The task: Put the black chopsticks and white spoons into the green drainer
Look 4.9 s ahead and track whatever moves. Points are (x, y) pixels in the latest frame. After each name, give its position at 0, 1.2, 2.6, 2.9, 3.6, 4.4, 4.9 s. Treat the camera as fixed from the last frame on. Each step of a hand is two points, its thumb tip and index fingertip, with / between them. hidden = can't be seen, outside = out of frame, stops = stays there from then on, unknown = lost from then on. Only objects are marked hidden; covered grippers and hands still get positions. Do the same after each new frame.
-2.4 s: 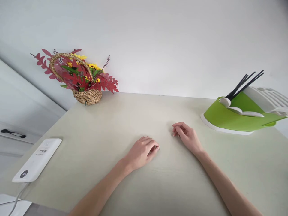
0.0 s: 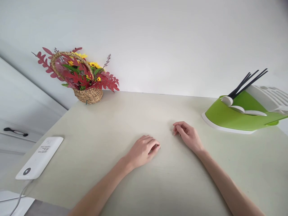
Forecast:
green drainer with white top: (243, 111) (243, 111) (243, 111) (243, 111) (229, 108) (203, 107) (175, 115)
right hand: (177, 125)/(174, 127) (177, 125)/(174, 127) (243, 131)/(267, 128) unknown

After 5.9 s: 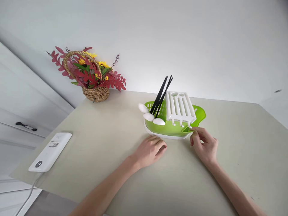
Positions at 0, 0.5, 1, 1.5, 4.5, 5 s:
bunch of black chopsticks: (161, 97) (161, 97) (161, 97) (161, 97) hidden (176, 62)
left hand: (165, 148)/(165, 150) (165, 153)/(164, 153) (165, 150)/(163, 152) (157, 146)/(143, 157) unknown
right hand: (196, 134)/(190, 132) (200, 132)/(202, 125) (201, 128)/(205, 125) (201, 129)/(203, 125) (200, 127)/(200, 124) (200, 127)/(200, 125)

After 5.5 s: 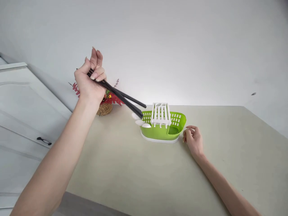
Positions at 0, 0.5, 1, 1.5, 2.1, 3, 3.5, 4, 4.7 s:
bunch of black chopsticks: (117, 93) (99, 133) (97, 143) (99, 145) (103, 148) (106, 145) stops
left hand: (89, 58)/(99, 51) (111, 107)/(112, 107) (116, 121)/(115, 122) (121, 119)/(120, 122) (124, 123)/(124, 125) (124, 127)/(123, 126) (133, 120)/(133, 111) (152, 127)/(148, 119) (149, 119)/(148, 120)

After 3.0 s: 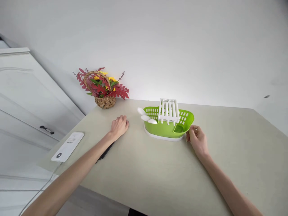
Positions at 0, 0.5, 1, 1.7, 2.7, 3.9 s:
bunch of white spoons: (145, 118) (145, 118) (148, 118) (151, 116) (152, 111) (143, 90)
left hand: (127, 121)/(126, 120) (138, 114)/(139, 105) (158, 123)/(154, 114) (155, 114)/(153, 116) (157, 104)/(148, 111) (139, 64)/(134, 82)

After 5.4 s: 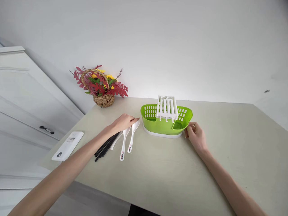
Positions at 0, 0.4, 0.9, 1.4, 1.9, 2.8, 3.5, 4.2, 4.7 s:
green drainer with white top: (166, 119) (166, 119) (166, 119) (166, 119) (166, 119) (166, 119) (164, 112) (135, 104) (131, 104)
bunch of white spoons: (126, 137) (127, 138) (128, 139) (128, 140) (130, 140) (131, 134) stops
left hand: (139, 119)/(131, 127) (140, 121)/(132, 129) (140, 124)/(134, 131) (140, 125)/(134, 132) (140, 125)/(135, 130) (141, 119)/(138, 111) (168, 114)/(166, 103) (136, 103)/(131, 94) (132, 102)/(126, 94)

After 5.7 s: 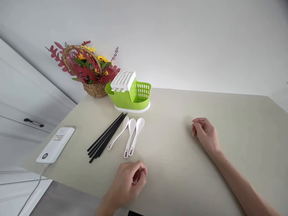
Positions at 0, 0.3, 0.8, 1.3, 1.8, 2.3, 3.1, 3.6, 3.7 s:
left hand: (142, 174)/(144, 179) (143, 168)/(146, 172) (145, 166)/(148, 170) (145, 166)/(148, 170) (145, 167)/(148, 170) (145, 166)/(148, 171) (145, 166)/(148, 171) (140, 167)/(144, 171) (132, 167)/(134, 171)

